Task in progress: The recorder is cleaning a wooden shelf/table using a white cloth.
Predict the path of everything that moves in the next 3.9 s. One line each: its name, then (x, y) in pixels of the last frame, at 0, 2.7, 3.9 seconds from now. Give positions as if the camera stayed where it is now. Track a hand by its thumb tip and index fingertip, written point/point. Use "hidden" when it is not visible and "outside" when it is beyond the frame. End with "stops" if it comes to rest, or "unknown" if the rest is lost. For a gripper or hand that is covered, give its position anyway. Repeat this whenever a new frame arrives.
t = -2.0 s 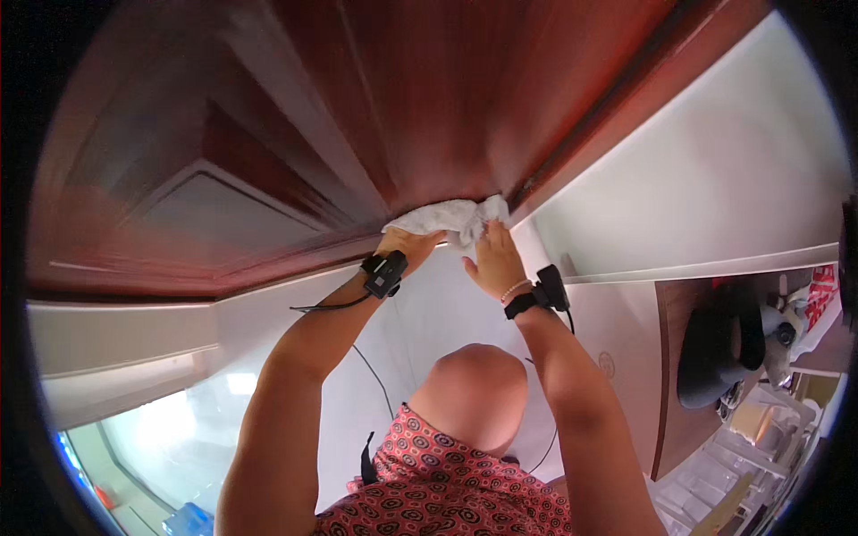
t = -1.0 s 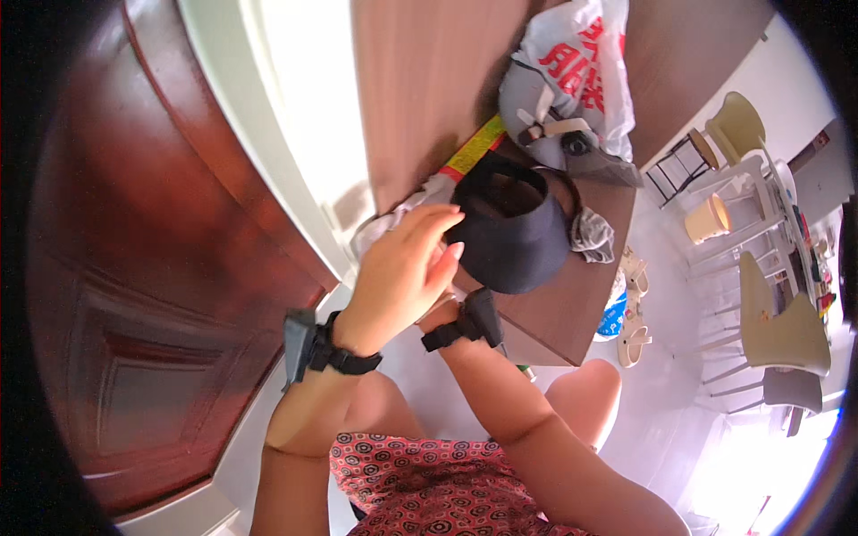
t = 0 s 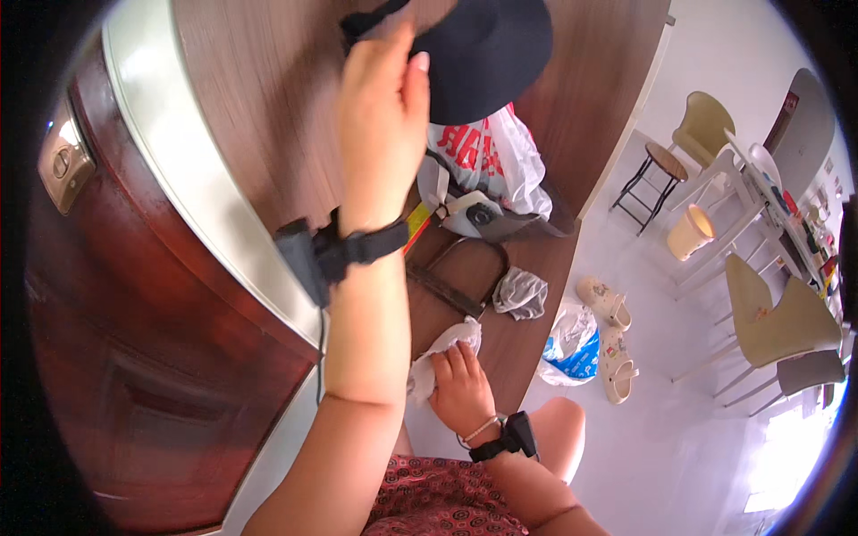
white cleaning cloth: (442, 355) (378, 311) (400, 364)
black sun visor: (476, 51) (461, 132) (461, 132)
U-shaped lock: (459, 272) (360, 341) (367, 415)
left hand: (426, 62)/(421, 34) (374, 406)/(362, 375) (371, 473)/(361, 452)
right hand: (440, 383)/(441, 354) (367, 308)/(375, 264) (394, 370)/(368, 345)

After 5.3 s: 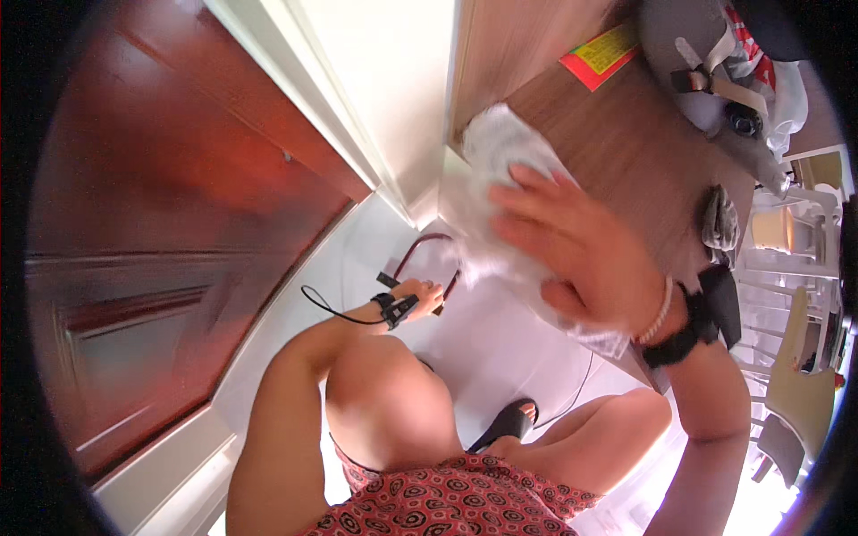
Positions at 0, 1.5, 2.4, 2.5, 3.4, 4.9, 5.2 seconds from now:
white cleaning cloth: (516, 214) (603, 319) (687, 184) (696, 166) (671, 150) (662, 209) (662, 204)
U-shaped lock: (422, 271) (519, 308) stops
gray striped sock: (720, 224) (756, 238) (653, 225) (671, 257) (618, 179) hidden hidden
left hand: (430, 306)/(432, 300) (727, 206)/(753, 185) (614, 283)/(651, 278) (628, 310)/(661, 311) (567, 237)/(598, 221) (680, 228)/(677, 193) (649, 208)/(634, 182)
right hand: (556, 280)/(502, 226) (620, 310)/(619, 265) (707, 191)/(703, 161) (709, 170)/(712, 153) (697, 150)/(694, 136) (664, 227)/(662, 186) (665, 223)/(665, 181)

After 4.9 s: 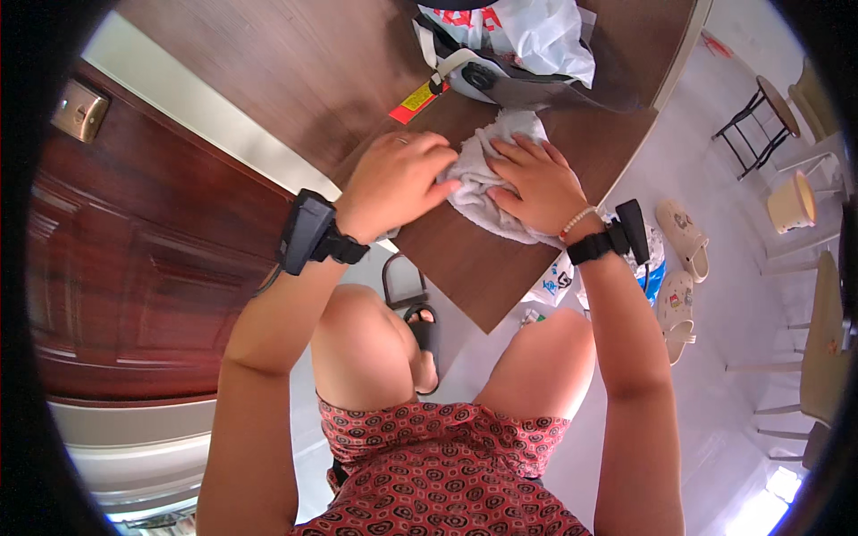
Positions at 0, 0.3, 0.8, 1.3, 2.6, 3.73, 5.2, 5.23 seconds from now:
white cleaning cloth: (493, 181) (491, 176) (516, 184) (560, 181) hidden (549, 131) (545, 103) (545, 103)
gray helmet stuffed with a plastic bag: (516, 54) (516, 54) (506, 46) (516, 49) (477, 49) (495, 49) (694, 240) (699, 245)
left hand: (456, 182)/(451, 160) (454, 181)/(443, 167) (520, 78)/(449, 85) (525, 72)/(522, 81) (477, 59)/(494, 65) (478, 60)/(501, 70) (620, 224)/(635, 223) (627, 239)/(640, 226)
right hand: (497, 194)/(493, 163) (497, 190)/(493, 159) (479, 197)/(492, 154) (564, 179)/(568, 164) (485, 76)/(501, 68) (584, 84)/(595, 83) (748, 350)/(753, 298) (743, 364)/(752, 312)

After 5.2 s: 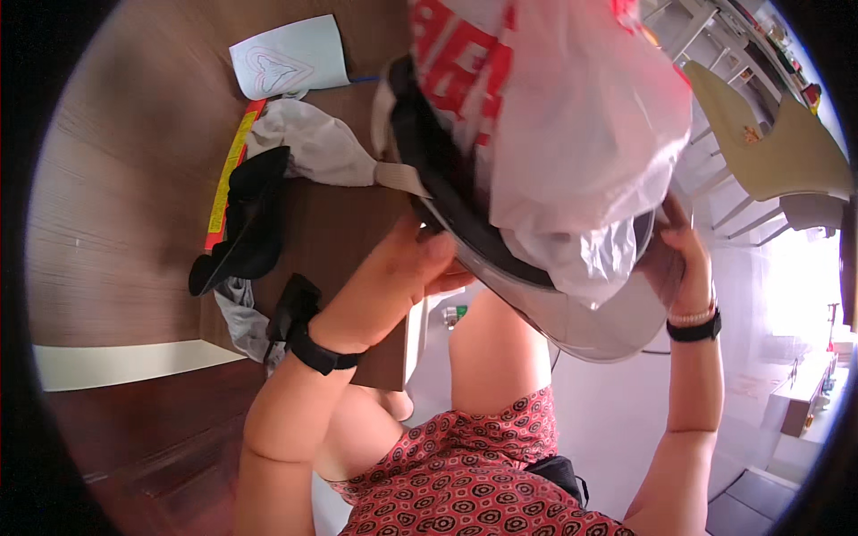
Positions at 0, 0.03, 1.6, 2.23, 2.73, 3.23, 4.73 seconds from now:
white cleaning cloth: (308, 141) (308, 141) (308, 141) (308, 141) (290, 127) (321, 133) (321, 133)
black sun visor: (245, 221) (245, 221) (245, 221) (245, 221) (245, 221) (256, 242) (293, 234)
gray helmet stuffed with a plastic bag: (536, 181) (546, 181) (586, 304) (615, 305) stops
paper with heart drawing: (288, 58) (288, 58) (288, 58) (288, 58) (288, 58) (290, 60) (589, 139)
left hand: (438, 230)/(465, 202) (458, 237)/(472, 200) (544, 338)/(544, 322) (498, 340)/(511, 300) (214, 267)/(296, 244) (276, 292)/(270, 265) (303, 290)/(299, 261)
right hand: (674, 234)/(646, 173) (678, 248)/(654, 185) (596, 347)/(615, 334) (596, 348)/(620, 323) (323, 158)/(318, 127) (343, 60)/(365, 48) (590, 164)/(608, 154)

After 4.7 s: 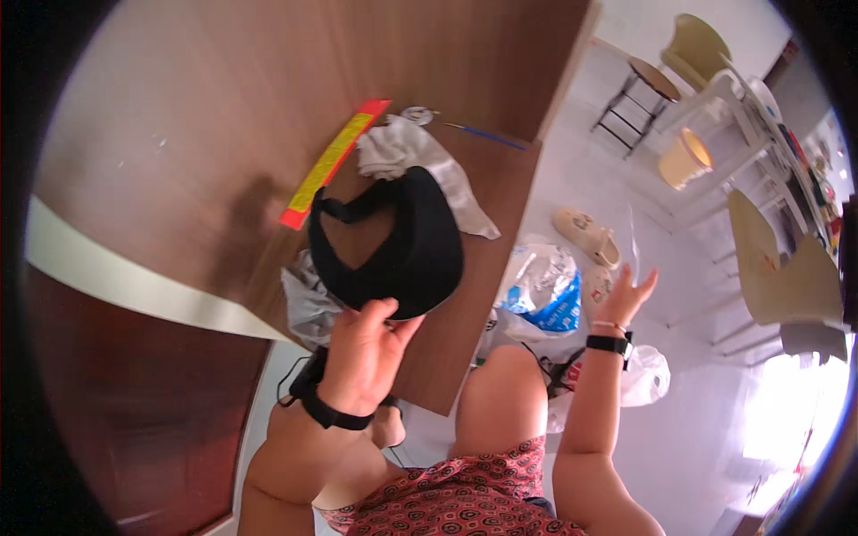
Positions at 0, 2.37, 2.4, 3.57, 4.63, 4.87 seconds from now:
white cleaning cloth: (422, 161) (422, 161) (422, 161) (461, 308) (515, 314) (516, 322)
black sun visor: (391, 248) (370, 318) stops
paper with heart drawing: (634, 244) hidden hidden (618, 284) stops
thin blue brush: (485, 135) (495, 212) (493, 241) hidden hidden (511, 375)
small round white lid: (417, 115) (406, 220) (398, 239) hidden hidden hidden
left hand: (390, 301)/(391, 274) (365, 301)/(373, 254) (363, 297)/(375, 253) (385, 293)/(460, 266) (453, 309)/(520, 291) (467, 310)/(525, 268)
right hand: (629, 264)/(645, 260) (459, 201)/(446, 137) (456, 230)/(441, 160) (420, 358)/(449, 330) (507, 332)/(515, 321) (494, 355)/(498, 342)

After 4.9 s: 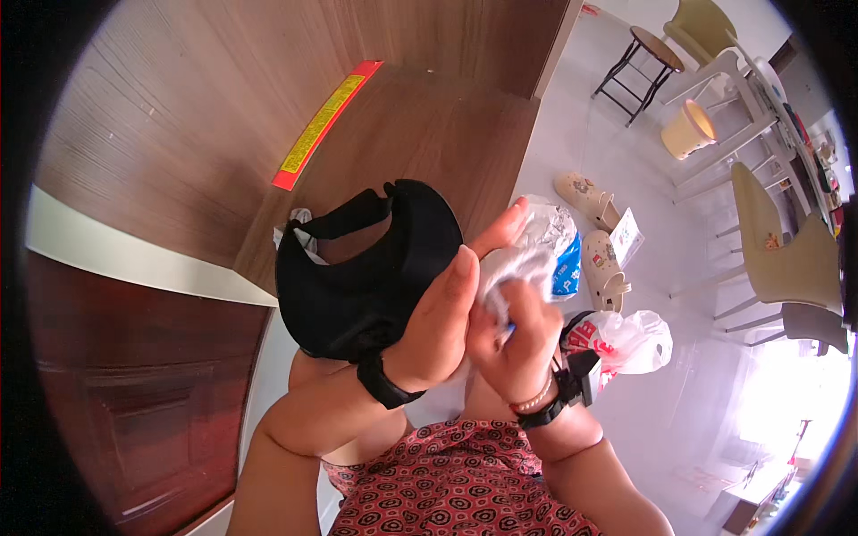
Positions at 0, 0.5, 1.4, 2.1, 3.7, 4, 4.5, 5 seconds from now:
white cleaning cloth: (516, 279) (504, 286) (522, 292) (495, 285) (351, 174) (322, 159) (361, 76) (383, 76)
thin blue brush: (508, 328) (509, 325) (580, 292) (524, 281) hidden hidden hidden hidden
long red and yellow packet: (323, 122) (323, 122) (323, 122) (323, 122) (310, 53) (311, 55) (349, 68) (340, 70)
left hand: (458, 251)/(522, 215) (453, 243)/(514, 205) (536, 293)/(543, 245) (510, 271)/(508, 259) (269, 146)/(263, 147) (277, 157)/(269, 160) (308, 147)/(300, 150) (291, 158)/(283, 160)
right hand: (491, 306)/(494, 292) (469, 318)/(488, 310) (542, 290)/(538, 275) (492, 291)/(509, 271) (374, 190)/(353, 183) (322, 171)/(304, 158) (361, 81)/(362, 76) (393, 83)/(394, 78)

